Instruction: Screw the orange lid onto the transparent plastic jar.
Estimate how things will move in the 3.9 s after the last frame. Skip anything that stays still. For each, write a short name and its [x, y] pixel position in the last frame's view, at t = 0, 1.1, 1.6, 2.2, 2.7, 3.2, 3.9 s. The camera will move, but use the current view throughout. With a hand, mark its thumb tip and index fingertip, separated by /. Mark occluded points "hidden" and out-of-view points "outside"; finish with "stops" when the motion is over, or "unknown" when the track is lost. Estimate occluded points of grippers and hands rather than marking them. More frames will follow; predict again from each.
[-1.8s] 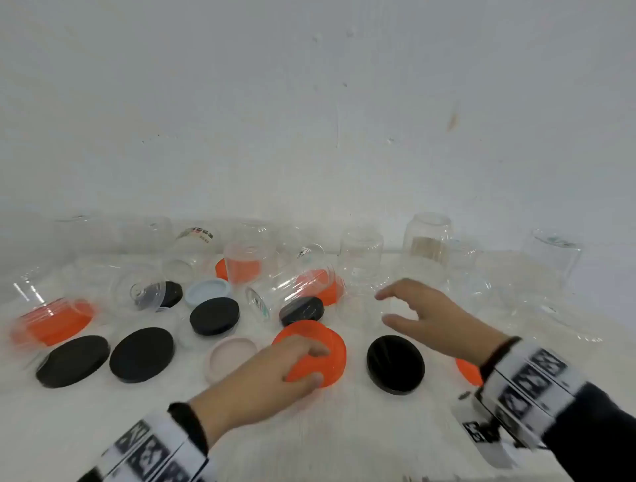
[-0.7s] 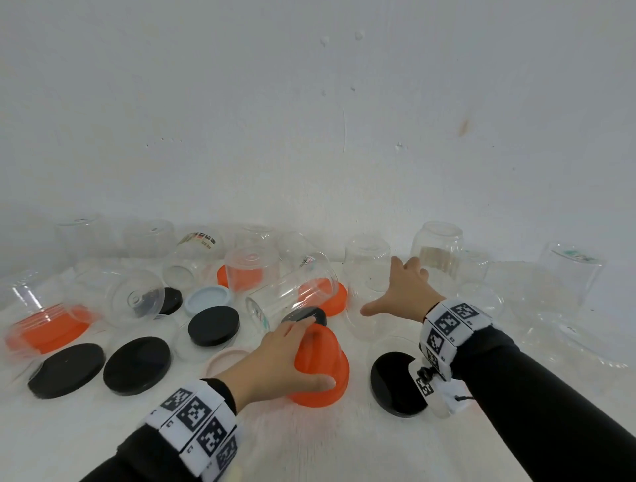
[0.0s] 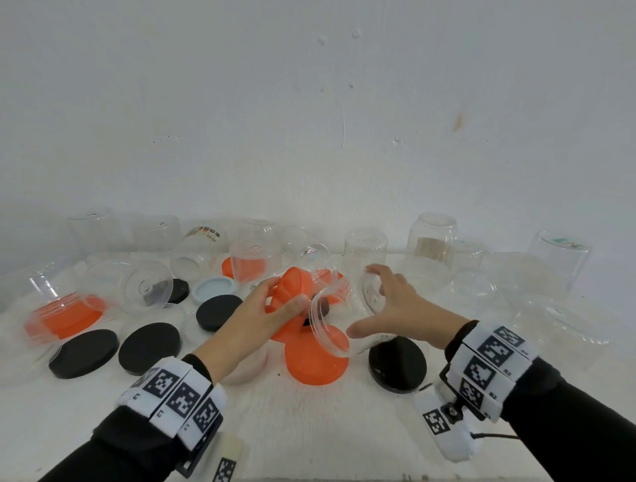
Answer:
orange lid: [290, 301] [301, 307] [308, 297] [322, 323] [339, 333] [340, 337] [328, 340]
wide transparent plastic jar: [349, 313] [332, 366] [332, 365] [330, 364] [333, 373] [334, 377] [328, 375]
left hand: [305, 294]/[289, 272] [314, 297]/[299, 277] [321, 298]/[301, 274] [344, 343]/[334, 291] [363, 362]/[341, 290] [362, 373]/[336, 289] [323, 390]/[318, 321]
right hand: [346, 334]/[360, 266] [343, 380]/[355, 334] [334, 393]/[348, 334] [340, 395]/[342, 329] [346, 398]/[343, 331] [345, 397]/[344, 332] [314, 372]/[300, 301]

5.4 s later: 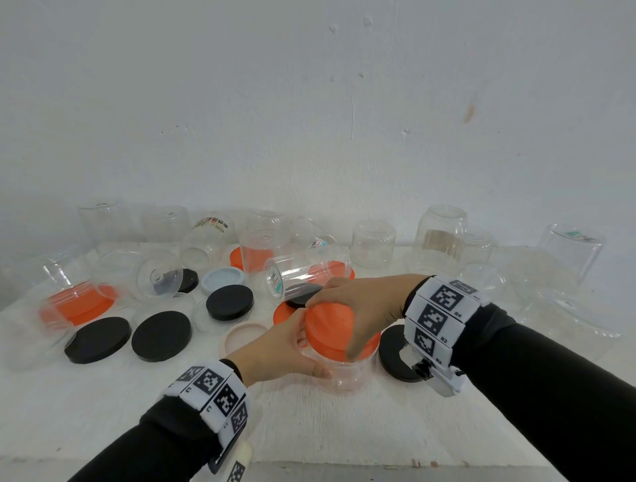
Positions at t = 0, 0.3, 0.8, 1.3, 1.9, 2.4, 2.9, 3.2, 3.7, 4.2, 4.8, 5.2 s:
right hand: [342, 357]/[303, 303] [318, 352]/[315, 293] [315, 353]/[309, 297] [324, 355]/[308, 299] [324, 365]/[314, 297] [322, 363]/[304, 300] [314, 359]/[310, 302] [323, 359]/[306, 306] [309, 352]/[321, 304] [312, 350]/[321, 299] [327, 362]/[308, 302] [318, 354]/[313, 298]

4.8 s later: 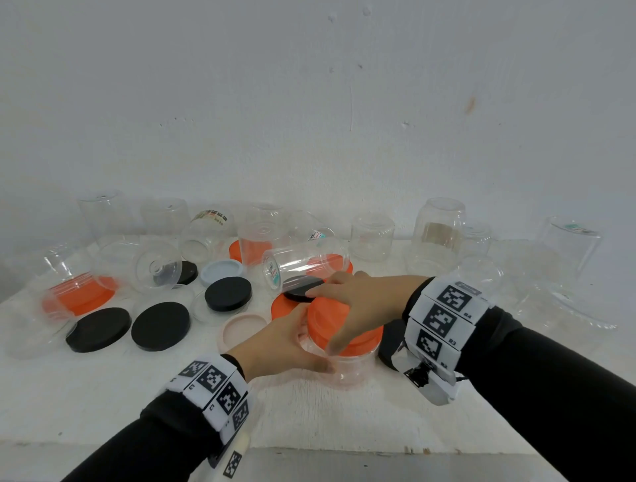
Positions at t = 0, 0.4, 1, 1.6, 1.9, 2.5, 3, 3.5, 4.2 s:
right hand: [322, 351]/[304, 293] [314, 343]/[310, 289] [329, 350]/[306, 289] [327, 349]/[297, 297] [313, 335]/[309, 293] [310, 334]/[317, 289] [315, 345]/[320, 291] [310, 343]/[319, 291] [329, 353]/[307, 294]

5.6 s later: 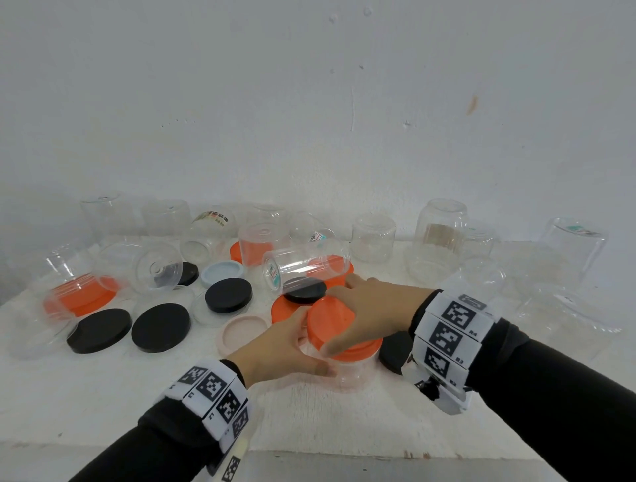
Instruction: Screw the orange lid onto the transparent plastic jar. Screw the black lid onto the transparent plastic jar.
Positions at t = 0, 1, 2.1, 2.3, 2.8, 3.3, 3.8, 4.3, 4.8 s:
orange lid: [343, 328] [342, 330] [253, 279] [264, 271] [348, 242] [381, 242] stops
wide transparent plastic jar: [341, 361] [339, 361] [255, 320] [266, 311] [341, 274] [376, 267] [380, 271] stops
tall transparent plastic jar: [307, 265] [307, 265] [296, 260] [318, 252] [385, 200] [411, 203] [411, 223] [384, 236] [380, 268]
left hand: [340, 373]/[332, 307] [342, 376]/[331, 308] [247, 329]/[249, 279] [256, 319]/[260, 273] [345, 278]/[336, 244] [384, 272]/[358, 242] [371, 276]/[351, 254] [326, 297]/[314, 286] [322, 289]/[309, 264]
right hand: [321, 353]/[323, 294] [325, 354]/[321, 291] [311, 282]/[295, 235] [316, 282]/[304, 239] [375, 225]/[397, 183] [399, 232]/[425, 188] [401, 248]/[425, 195] [362, 234]/[394, 199] [359, 264]/[383, 207]

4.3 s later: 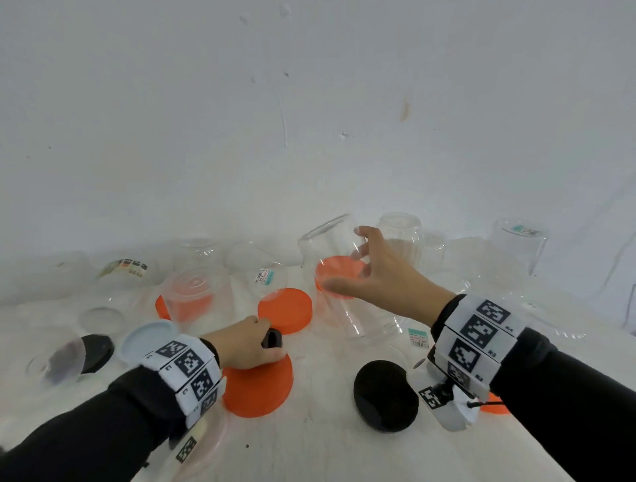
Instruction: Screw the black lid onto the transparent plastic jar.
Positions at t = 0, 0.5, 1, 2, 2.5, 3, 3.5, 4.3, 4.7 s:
black lid: [266, 339] [258, 337] [233, 347] [215, 362] [217, 361] [215, 361] [206, 351] [220, 322] [237, 308]
tall transparent plastic jar: [348, 278] [350, 322] [326, 354] [314, 390] [314, 403] [304, 382] [306, 378] [295, 380] [291, 374]
left hand: [286, 349]/[270, 335] [280, 344]/[260, 311] [257, 351]/[221, 316] [240, 363]/[201, 329] [242, 363]/[203, 329] [238, 359]/[200, 330] [220, 339]/[185, 319] [236, 309]/[220, 302] [256, 300]/[244, 296]
right hand: [322, 282]/[348, 226] [323, 318]/[339, 240] [309, 347]/[325, 264] [295, 366]/[311, 291] [309, 388]/[303, 306] [323, 385]/[319, 314] [325, 370]/[334, 345] [305, 423]/[310, 366] [296, 429]/[306, 355]

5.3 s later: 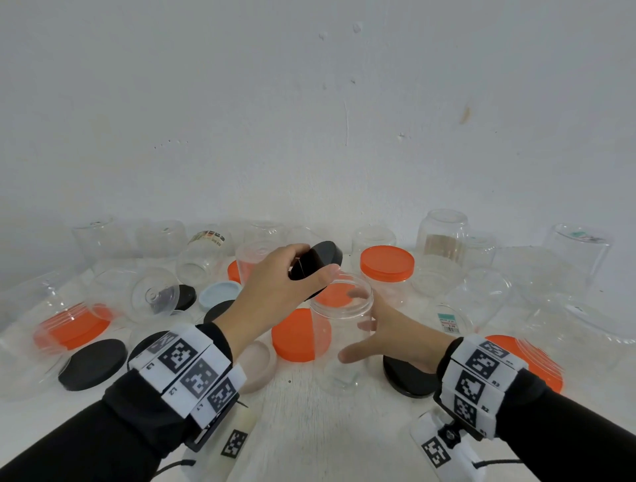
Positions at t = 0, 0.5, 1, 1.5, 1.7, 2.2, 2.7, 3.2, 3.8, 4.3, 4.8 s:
black lid: [317, 261] [344, 280] [347, 287] [339, 289] stops
tall transparent plastic jar: [342, 332] [342, 335] [343, 338] [338, 341] stops
left hand: [336, 265]/[328, 260] [370, 300]/[352, 267] [369, 309]/[348, 270] [337, 333]/[317, 277] [350, 343]/[330, 281] stops
right hand: [337, 357]/[344, 291] [332, 354]/[339, 280] [334, 353]/[342, 281] [348, 330]/[348, 254] [325, 316]/[315, 268] [326, 318]/[304, 274] [317, 319]/[309, 275] [327, 322]/[303, 273] [329, 321]/[305, 271] [326, 323]/[308, 276] [308, 320]/[333, 287]

